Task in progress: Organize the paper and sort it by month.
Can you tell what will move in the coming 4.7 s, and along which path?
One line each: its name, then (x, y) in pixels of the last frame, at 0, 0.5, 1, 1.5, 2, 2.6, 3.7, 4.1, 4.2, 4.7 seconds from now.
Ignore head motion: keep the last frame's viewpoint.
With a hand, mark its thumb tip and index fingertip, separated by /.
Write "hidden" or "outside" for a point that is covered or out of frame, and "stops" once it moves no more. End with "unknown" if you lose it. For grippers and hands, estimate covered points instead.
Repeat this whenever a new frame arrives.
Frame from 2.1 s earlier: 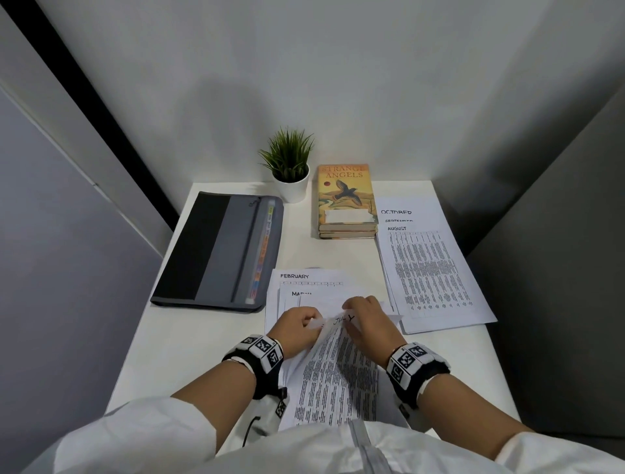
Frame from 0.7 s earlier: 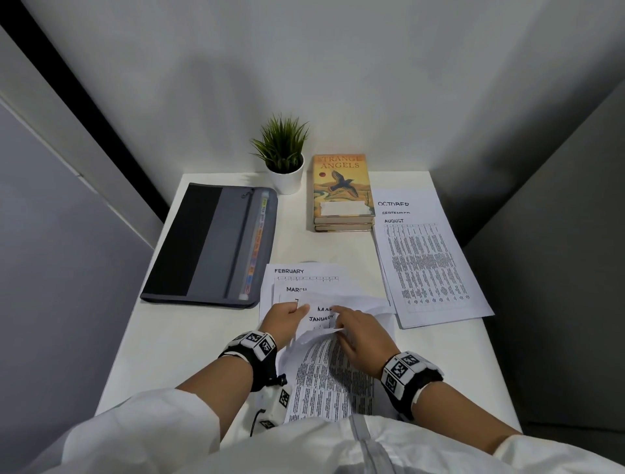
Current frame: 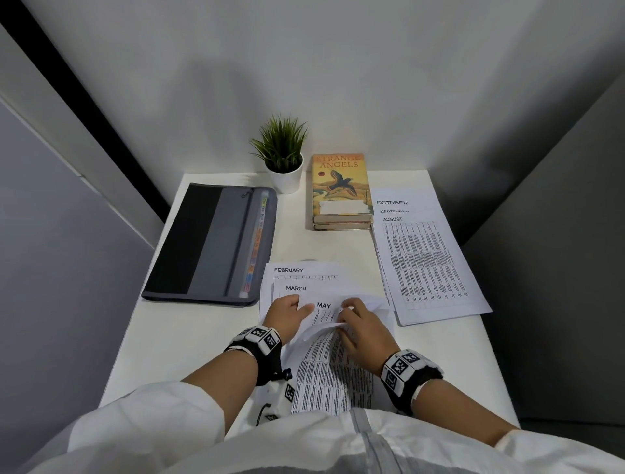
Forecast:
printed sheets headed JULY: (330, 376) (331, 377) (331, 376) (331, 377) (329, 373) (328, 368) (319, 205) (335, 203) (333, 214) (324, 195)
stack of mixed month papers: (320, 309) (321, 309) (321, 309) (322, 307) (319, 292) (335, 348) stops
left hand: (312, 305)/(304, 314) (320, 317)/(315, 311) (314, 307)/(305, 317) (314, 309)/(307, 313) (313, 296)/(316, 293) (312, 292)/(309, 296) (275, 186)/(266, 175) (291, 215)/(273, 195) (292, 225)/(275, 213) (280, 207)/(273, 204)
right hand: (339, 328)/(340, 325) (340, 330)/(339, 324) (339, 330)/(337, 325) (340, 332)/(339, 329) (344, 324)/(337, 320) (341, 308)/(340, 305) (367, 176)/(412, 147) (365, 212)/(366, 200) (364, 224)/(363, 211) (361, 254)/(380, 247)

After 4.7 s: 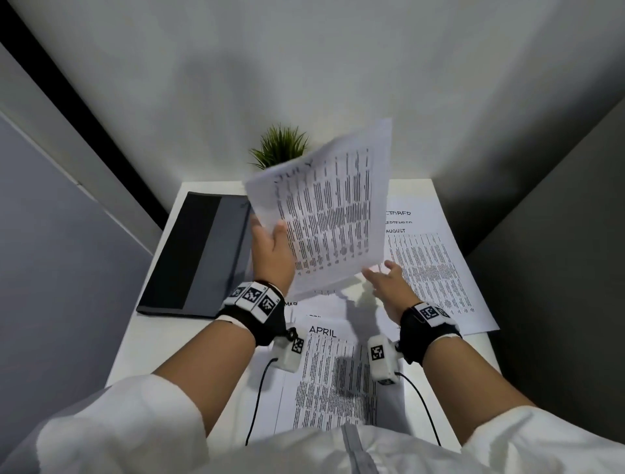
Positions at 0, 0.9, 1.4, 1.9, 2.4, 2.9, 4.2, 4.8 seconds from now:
printed sheets headed JULY: (324, 210) (439, 288) stops
left hand: (279, 223)/(271, 218) (303, 344)/(313, 321) (310, 341)/(311, 340) (311, 331)/(311, 329) (307, 325)/(315, 321) (308, 331)/(313, 325) (311, 329)/(309, 331) (303, 324)/(305, 333)
right hand: (362, 269)/(382, 261) (458, 339)/(454, 343) (418, 324)/(420, 326) (352, 347)/(352, 347) (343, 350)/(346, 341) (348, 336)/(340, 334) (349, 338)/(340, 333) (348, 338)/(338, 318)

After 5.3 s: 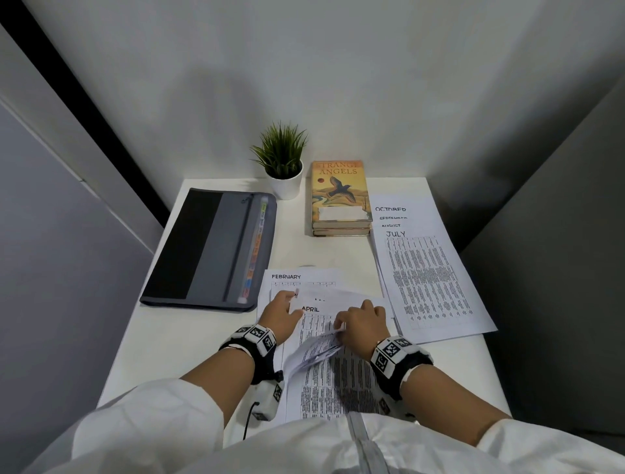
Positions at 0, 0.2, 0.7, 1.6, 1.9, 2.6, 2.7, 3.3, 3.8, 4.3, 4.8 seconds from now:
printed sheets headed JUNE: (317, 344) (321, 338) (317, 343) (317, 342) (317, 340) (320, 340) (319, 340) (318, 339) (320, 336) (321, 314) (317, 327)
left hand: (301, 309)/(297, 298) (302, 309)/(290, 316) (303, 306)/(298, 305) (308, 311)/(306, 313) (307, 310)/(291, 319) (306, 311)/(293, 315) (305, 314)/(291, 316) (305, 312)/(300, 317) (326, 303)/(313, 306) (311, 312)/(304, 321) (294, 311)/(289, 305)
right hand: (338, 330)/(337, 327) (336, 329)/(332, 323) (331, 335)/(336, 336) (334, 329)/(330, 328) (335, 330)/(334, 331) (338, 331)/(337, 336) (338, 332)/(337, 335) (337, 330)/(336, 334) (331, 327)/(329, 325) (335, 310)/(335, 305) (338, 325)/(336, 323)

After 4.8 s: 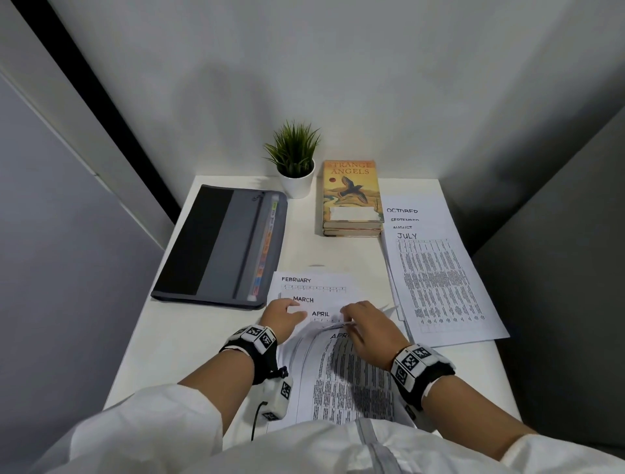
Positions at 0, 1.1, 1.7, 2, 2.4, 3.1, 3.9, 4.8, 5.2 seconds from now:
printed sheets headed JUNE: (327, 327) (326, 329) (321, 324) (324, 325) (326, 324) (325, 320) (317, 291) (332, 230) (344, 230)
left hand: (304, 311)/(299, 304) (296, 305)/(285, 295) (299, 321)/(291, 327) (303, 311)/(290, 321) (289, 303)/(282, 303) (308, 321)/(300, 325) (297, 271)/(287, 290) (306, 196)/(302, 195) (288, 199)/(289, 189)
right hand: (349, 326)/(346, 323) (340, 329)/(339, 326) (338, 321)/(336, 317) (337, 321)/(336, 319) (336, 321)/(334, 320) (342, 317)/(337, 315) (345, 316)/(341, 318) (344, 175)/(346, 176) (380, 217)/(389, 206)

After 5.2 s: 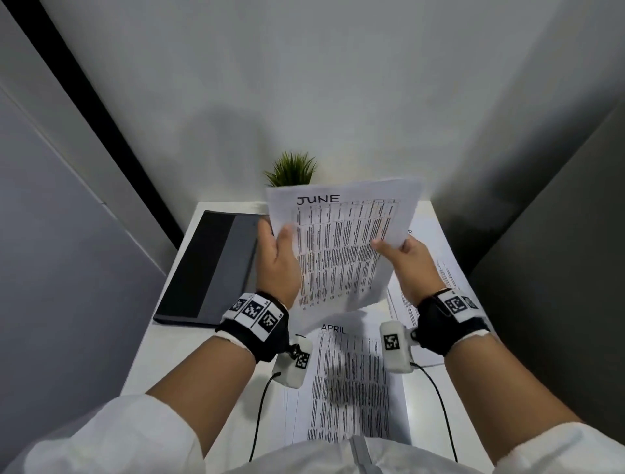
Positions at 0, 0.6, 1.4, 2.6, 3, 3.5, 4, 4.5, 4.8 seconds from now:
printed sheets headed JUNE: (339, 251) (347, 255) (441, 299) (443, 310) stops
left hand: (286, 223)/(287, 214) (304, 259)/(299, 251) (327, 360)/(321, 311) (322, 341)/(318, 346) (310, 333)/(307, 339) (313, 329)/(308, 339) (315, 330)/(314, 336) (324, 338)/(325, 343) (303, 326)/(287, 312)
right hand: (373, 238)/(381, 227) (375, 275)/(369, 268) (462, 352)/(464, 352) (341, 330)/(343, 341) (350, 334)/(343, 323) (353, 334)/(359, 352) (350, 335)/(355, 348) (350, 345)/(349, 343) (346, 355)/(342, 353)

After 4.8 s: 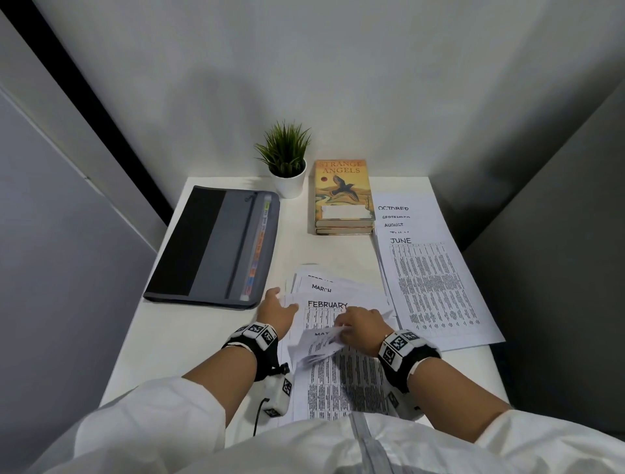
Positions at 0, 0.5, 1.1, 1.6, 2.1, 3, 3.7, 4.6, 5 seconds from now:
left hand: (296, 303)/(280, 290) (304, 307)/(298, 316) (300, 309)/(296, 317) (300, 308)/(290, 320) (297, 307)/(300, 305) (315, 306)/(311, 311) (300, 294)/(290, 281) (305, 303)/(301, 311) (303, 312)/(301, 314)
right hand: (340, 332)/(335, 330) (336, 325)/(336, 325) (336, 332)/(334, 331) (335, 332)/(333, 335) (334, 335)/(333, 336) (332, 316)/(334, 317) (331, 315)/(328, 318) (335, 332)/(330, 335) (335, 334)/(330, 337)

